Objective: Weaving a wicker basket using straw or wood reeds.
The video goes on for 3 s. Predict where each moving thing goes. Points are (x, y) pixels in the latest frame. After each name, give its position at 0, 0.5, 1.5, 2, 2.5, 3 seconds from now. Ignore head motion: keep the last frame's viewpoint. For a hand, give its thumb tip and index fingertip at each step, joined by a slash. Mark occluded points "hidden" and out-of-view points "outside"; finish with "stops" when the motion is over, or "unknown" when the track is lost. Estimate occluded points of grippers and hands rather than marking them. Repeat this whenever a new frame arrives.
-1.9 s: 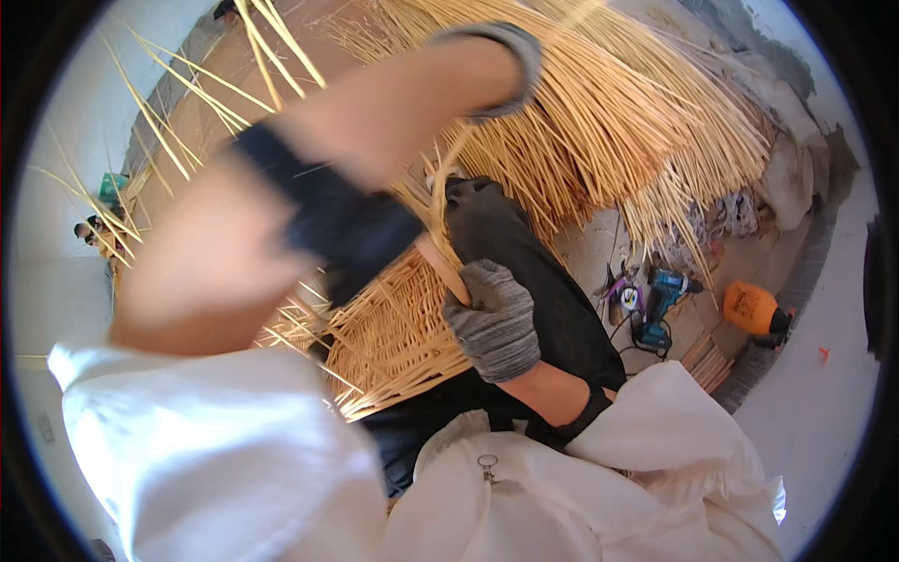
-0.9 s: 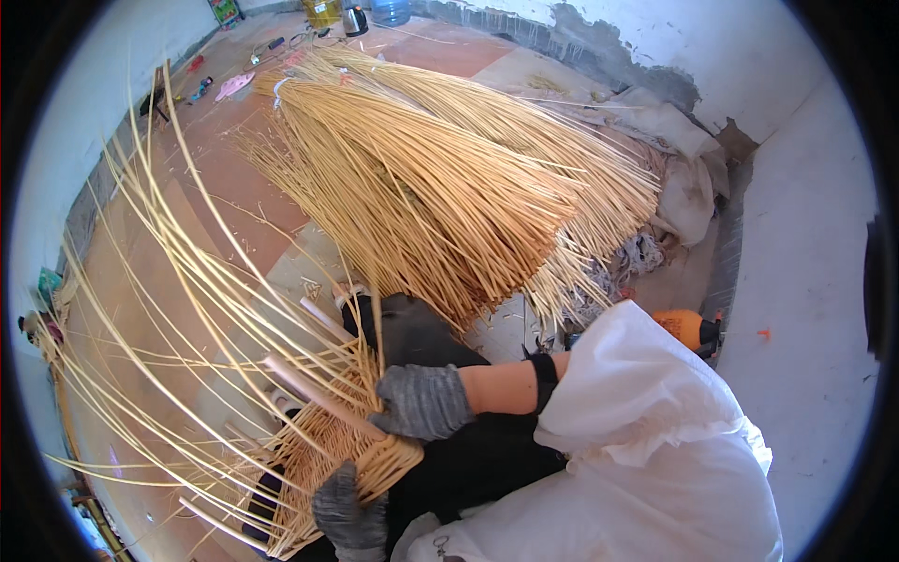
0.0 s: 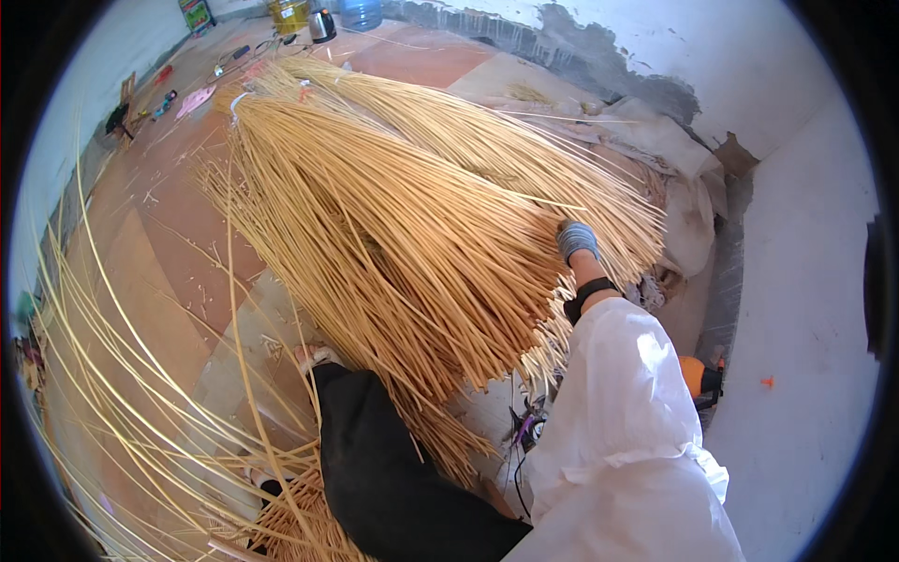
wicker basket: (302, 523) (296, 548) outside outside outside outside
long wicker reed: hidden (508, 202) (325, 382) (240, 504) outside (459, 468)
long wicker reed: hidden hidden (347, 408) (265, 543) (474, 550) outside
right hand: (558, 233)/(561, 229) (553, 226)/(558, 225) (400, 558)/outside outside outside (390, 544)/(390, 521)

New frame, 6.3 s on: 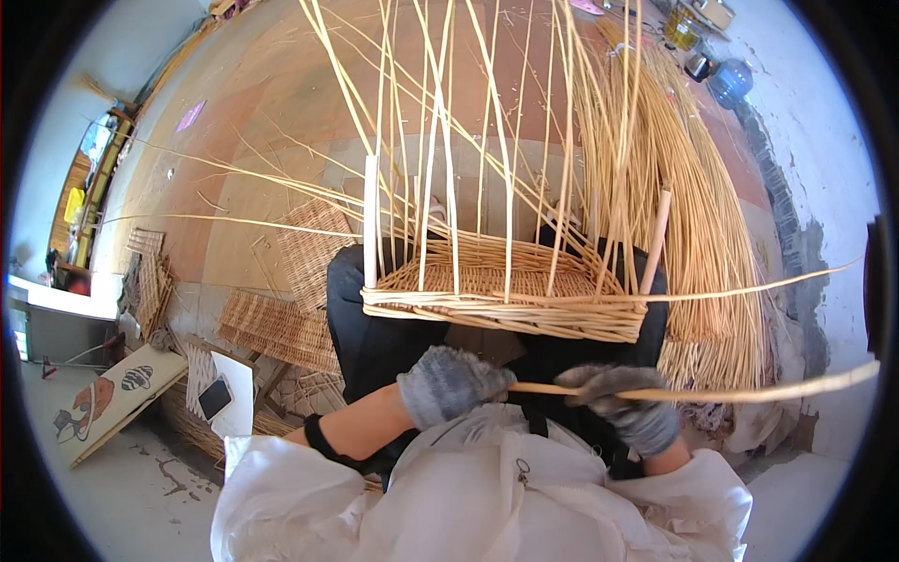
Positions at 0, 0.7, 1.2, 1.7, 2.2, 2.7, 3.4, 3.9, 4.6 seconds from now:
long wicker reed: (674, 395) (649, 335) (666, 354) (714, 347) (533, 183) (735, 316) (740, 296) (674, 241) (715, 272)
left hand: (493, 389)/(493, 379) (471, 235)/(468, 204) (521, 313)/(502, 272) (535, 325)/(516, 315) (526, 289)/(501, 309) (536, 293)/(502, 296) (596, 270)/(575, 210) (600, 294)/(578, 293) (579, 344)/(589, 281)
right hand: (594, 403)/(587, 392) (609, 323)/(600, 316) (594, 319)/(580, 312) (671, 313)/(668, 320) (530, 147)/(533, 116) (742, 301)/(725, 308) (687, 285)/(684, 289) (680, 206)/(681, 207) (618, 338)/(629, 277)

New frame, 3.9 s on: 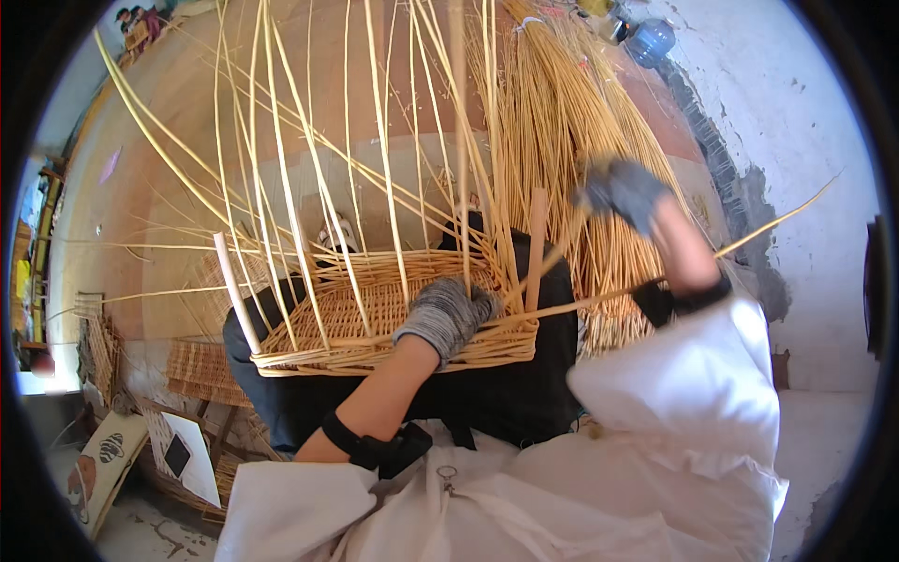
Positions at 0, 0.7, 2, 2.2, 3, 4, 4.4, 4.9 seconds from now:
long wicker reed: (562, 246) (572, 224) stops
left hand: (495, 304)/(474, 305) (480, 360)/(478, 296) (365, 299)/(355, 317) (366, 332)/(339, 289) (354, 376)/(336, 319) (341, 366)/(301, 315) (339, 368)/(298, 316) (344, 361)/(308, 309)
right hand: (578, 192)/(581, 193) (524, 346)/(525, 282) (402, 283)/(402, 296) (479, 313)/(494, 258) (601, 326)/(602, 323) (626, 302)/(628, 296) (622, 289)/(625, 288) (618, 296)/(619, 299)

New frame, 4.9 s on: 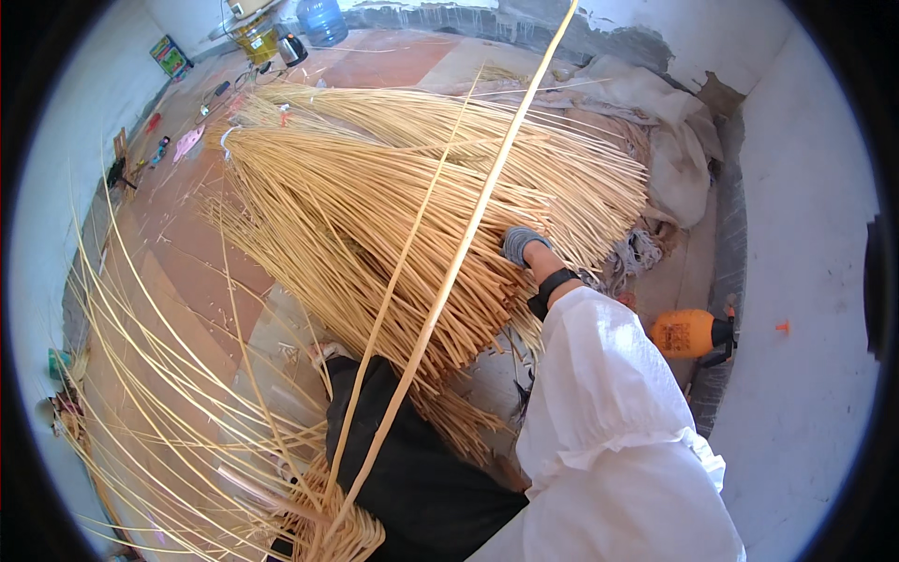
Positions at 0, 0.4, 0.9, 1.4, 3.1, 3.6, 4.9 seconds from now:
wicker basket: (326, 517) (325, 525) (326, 529) (319, 542) (319, 542) (312, 552) (328, 534)
long wicker reed: hidden (498, 236) (519, 280) (451, 427) (383, 531) (320, 544) (255, 544)
long wicker reed: hidden hidden (522, 300) (444, 452) outside outside outside
left hand: outside outside outside/(293, 559) (476, 461)/(481, 450) outside outside outside/(341, 561)
right hand: (507, 252)/(512, 251) (514, 255)/(520, 252) (562, 312)/(554, 326) (497, 521)/(480, 516) unknown

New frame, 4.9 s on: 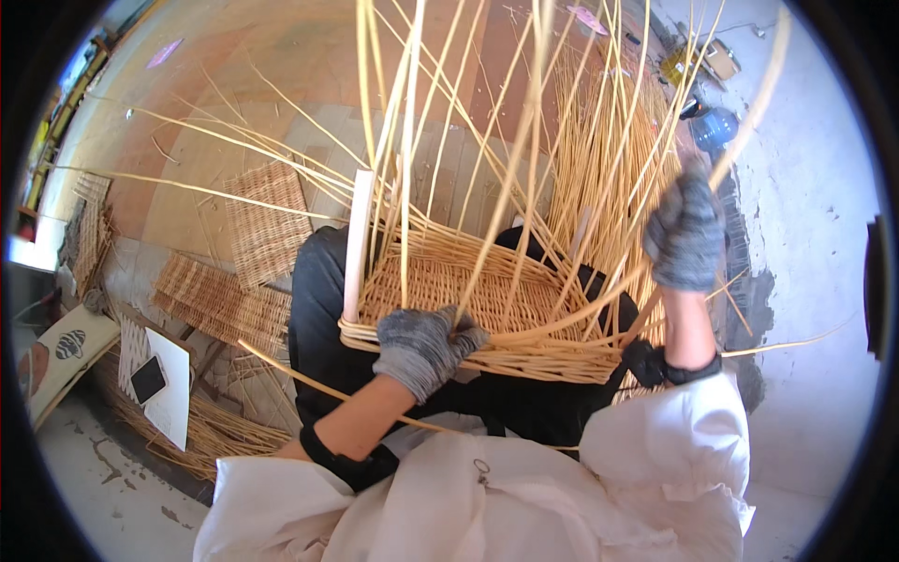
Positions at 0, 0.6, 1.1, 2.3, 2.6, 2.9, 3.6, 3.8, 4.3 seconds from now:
wicker basket: (480, 306) (483, 299) (483, 303) (476, 300) (477, 305) (472, 296) (469, 298) (482, 304) (456, 301)
long wicker reed: (618, 288) (549, 178) (618, 189) (655, 317) (654, 348) (664, 316) (683, 316) (670, 347) (555, 190)
left hand: (482, 337)/(460, 331) (479, 308)/(448, 318) (477, 308)/(444, 311) (503, 293)/(446, 296) (431, 341)/(436, 272) (431, 326)/(436, 268) (511, 297)/(492, 279) (537, 325)/(514, 317) (533, 311)/(500, 318)
right hand: (683, 166)/(672, 193) (525, 84)/(518, 45) (689, 141)/(665, 109) (641, 294)/(632, 306) (512, 361)/(551, 315) (476, 340)/(509, 301) (665, 323)/(639, 321) (739, 329)/(724, 333) (623, 77)/(617, 67)

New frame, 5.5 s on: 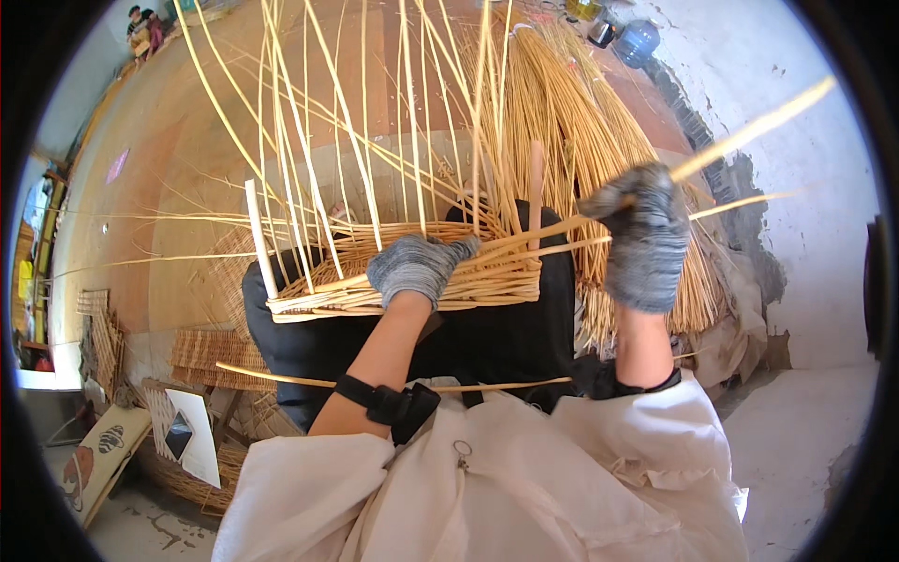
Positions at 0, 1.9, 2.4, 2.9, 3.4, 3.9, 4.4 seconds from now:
wicker basket: (405, 270) (433, 264) (413, 270) (402, 272) (399, 274) (424, 269) (440, 273)
left hand: (482, 247)/(436, 260) (539, 290)/(521, 241) (534, 245)/(522, 249) (680, 331)/(659, 304) (423, 236)/(443, 261) (417, 182)/(403, 177) (564, 133)/(555, 84)
right hand: (656, 168)/(624, 183) (616, 240)/(603, 245) (669, 237)/(649, 258) (604, 222)/(597, 199) (527, 235)/(537, 242) (507, 278)/(528, 259) (524, 244)/(529, 242)

